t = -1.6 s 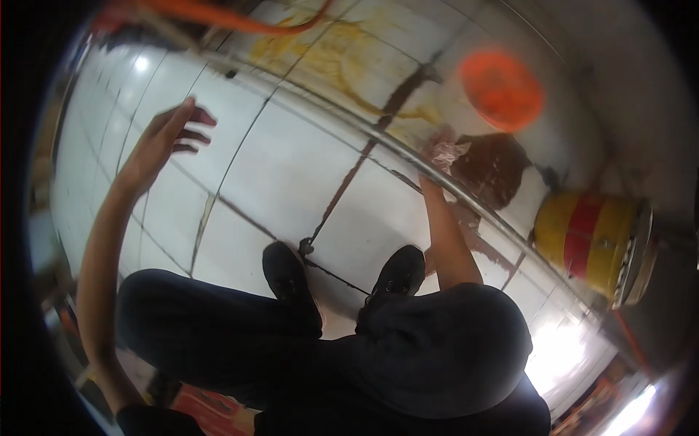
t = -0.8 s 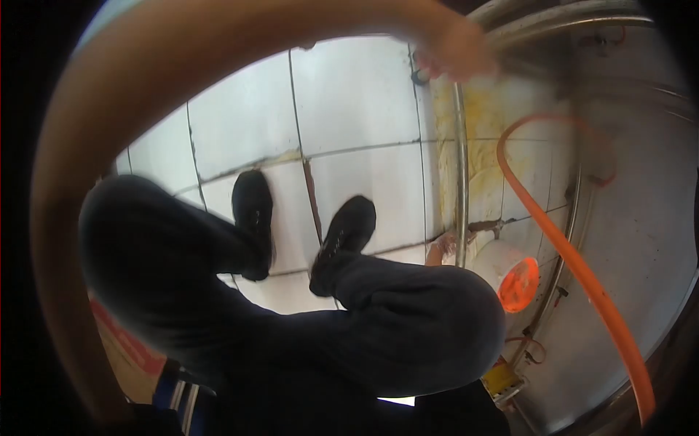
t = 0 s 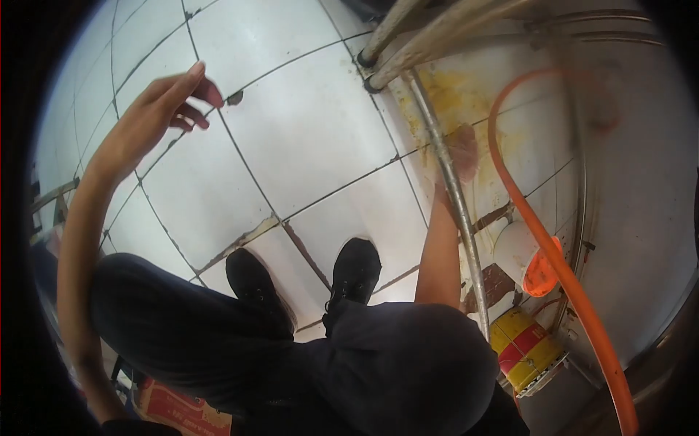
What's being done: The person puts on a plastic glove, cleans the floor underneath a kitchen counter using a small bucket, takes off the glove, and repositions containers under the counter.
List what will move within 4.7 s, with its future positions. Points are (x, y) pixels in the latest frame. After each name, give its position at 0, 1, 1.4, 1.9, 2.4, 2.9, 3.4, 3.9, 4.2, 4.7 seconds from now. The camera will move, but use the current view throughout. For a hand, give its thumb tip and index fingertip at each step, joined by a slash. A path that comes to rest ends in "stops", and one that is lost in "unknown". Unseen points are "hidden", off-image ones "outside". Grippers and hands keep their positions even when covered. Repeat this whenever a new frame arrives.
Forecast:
small scrubbing sponge: (463, 142) (464, 193) (487, 208) (479, 121) (446, 94) (448, 114) (449, 132) (454, 153) stops
left hand: (202, 63)/(209, 104) (422, 235)/(421, 230) (237, 162)/(236, 158) (121, 90)/(126, 107) (124, 82)/(132, 104) (134, 84)/(138, 106) (138, 93)/(137, 111) (130, 89)/(134, 106) (140, 80)/(142, 101) (155, 83)/(156, 102)
right hand: (462, 134)/(449, 118) (483, 200)/(477, 184) (498, 197)/(500, 193) (476, 111)/(484, 109) (444, 75)/(439, 66) (404, 80)/(410, 76) (441, 124)/(452, 129) (448, 149)/(457, 147) (442, 142)/(456, 141) (444, 136)/(443, 142)

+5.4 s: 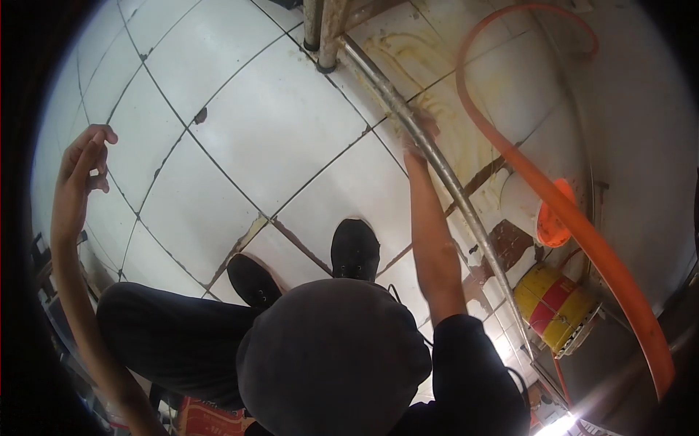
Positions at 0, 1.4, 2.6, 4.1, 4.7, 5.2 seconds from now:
small scrubbing sponge: (421, 118) (549, 232) (553, 216) (543, 251) stops
left hand: (100, 133)/(108, 147) (218, 126)/(212, 152) (220, 127)/(220, 155) (215, 127)/(219, 158) (214, 128)/(216, 157) (209, 120)/(217, 154)
right hand: (413, 111)/(414, 111) (535, 228)/(552, 218) (544, 205)/(562, 203) (554, 259)/(552, 244) (544, 245)/(550, 240) (537, 246)/(537, 246)

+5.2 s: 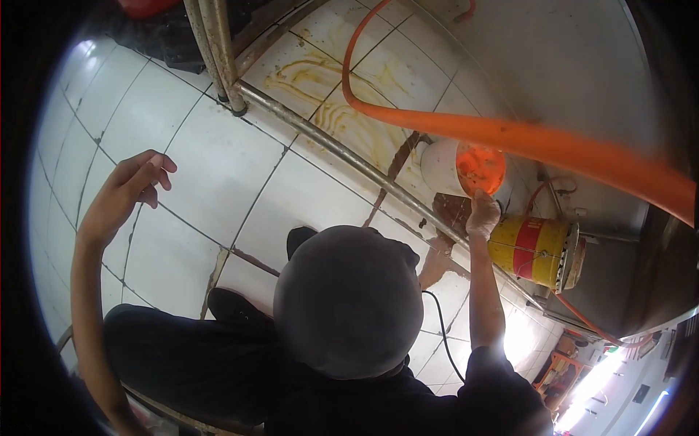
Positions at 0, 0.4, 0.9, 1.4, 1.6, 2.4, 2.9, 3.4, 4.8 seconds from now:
small white bucket with orange interior: (464, 168) (464, 168) (482, 164) (486, 157) stops
small scrubbing sponge: (482, 198) hidden hidden hidden hidden hidden hidden hidden (284, 83)
left hand: (159, 152)/(168, 177) (158, 153)/(166, 177) (162, 150)/(168, 174) (148, 148)/(155, 171) (133, 163)/(141, 183) (131, 161)/(143, 184) (137, 143)/(150, 168) (127, 161)/(142, 186) (125, 177)/(138, 193)
right hand: (475, 193)/(476, 194) (471, 194)/(473, 193) (487, 177)/(490, 177) (394, 226)/(398, 222) (419, 176)/(425, 178) (413, 167)/(406, 155) (364, 135)/(351, 148) (354, 122)/(352, 120) (278, 84)/(278, 77)

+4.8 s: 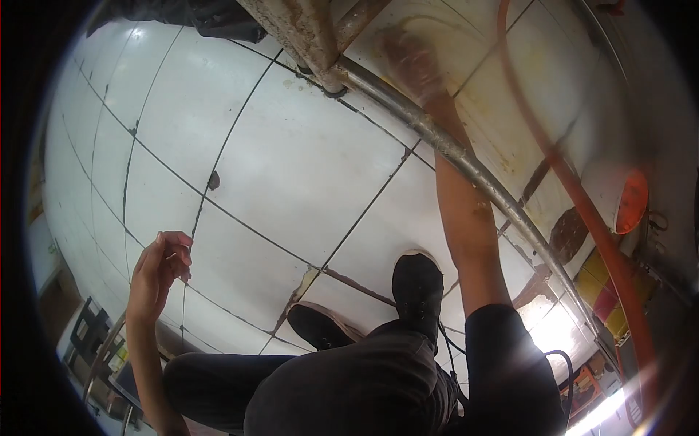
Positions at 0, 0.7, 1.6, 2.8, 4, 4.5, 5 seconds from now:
small scrubbing sponge: (402, 49) (423, 63) hidden (444, 91) (448, 43) (515, 99) (434, 80)
left hand: (159, 231)/(186, 244) (162, 249)/(192, 262) (144, 263)/(184, 271) (147, 225)/(180, 237) (168, 213)/(201, 222) (166, 236)/(203, 245) (175, 226)/(209, 238)
right hand: (392, 49)/(392, 39) (449, 70)/(446, 53) (461, 176)/(458, 159) (427, 115)/(420, 83) (433, 48)/(442, 23) (509, 89)/(512, 70) (441, 83)/(426, 60)

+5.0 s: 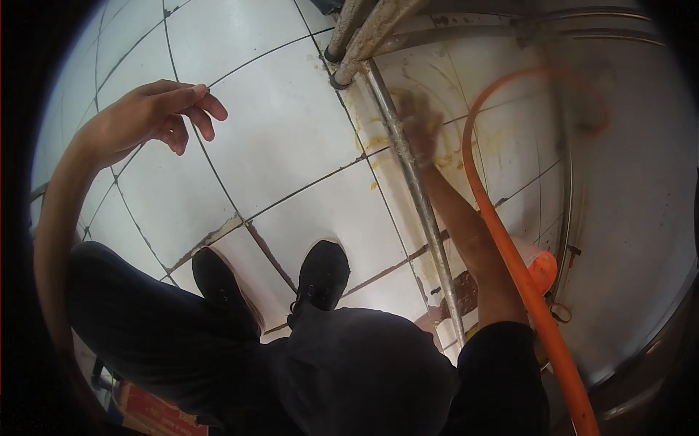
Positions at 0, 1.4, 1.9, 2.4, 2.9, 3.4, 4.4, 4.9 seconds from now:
small scrubbing sponge: (413, 114) (465, 215) hidden hidden hidden hidden hidden hidden
left hand: (204, 83)/(208, 117) (206, 91)/(216, 125) (239, 112)/(236, 139) (247, 116)/(235, 146) (233, 119)/(227, 148) (238, 124)/(233, 151) (264, 126)/(256, 147) (250, 136)/(249, 157)
right hand: (417, 119)/(416, 98) (470, 199)/(460, 202) (551, 280)/(552, 285) (518, 274)/(529, 278) (511, 280)/(529, 280) (495, 285)/(506, 278) (517, 288)/(513, 290) (504, 283)/(498, 286)

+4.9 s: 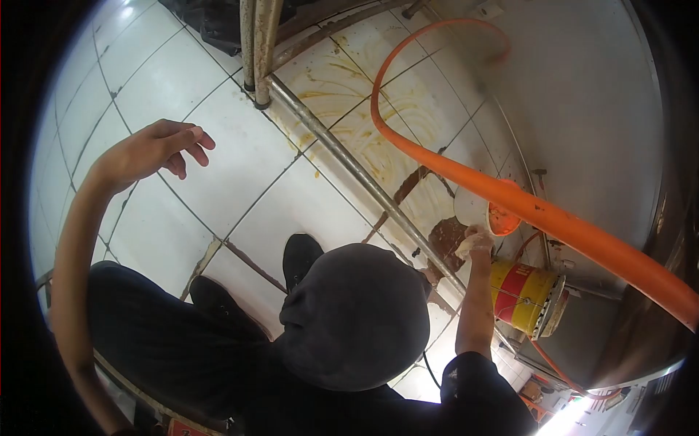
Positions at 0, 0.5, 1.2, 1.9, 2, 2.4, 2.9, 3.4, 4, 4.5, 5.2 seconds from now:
orange hose: (530, 209) (530, 209) (438, 83) (353, 12) (337, 9) (291, 24) (304, 6) outside outside outside outside
small scrubbing sponge: hidden hidden (430, 194) (435, 105) (427, 86) (396, 73) (347, 58) (420, 111) (349, 98) (404, 102) (311, 105)
left hand: (200, 129)/(203, 151) (384, 171)/(387, 96) (364, 11)/outside outside outside outside outside outside outside outside outside
right hand: (475, 219)/(470, 224) (448, 182)/(452, 177) (413, 188)/(432, 178) (427, 94)/(437, 95) (420, 80)/(429, 79) (381, 22)/(388, 19) (338, 56)/(335, 54) (415, 103)/(415, 93) (349, 91)/(342, 85) (400, 101)/(406, 91) (302, 110)/(302, 107)

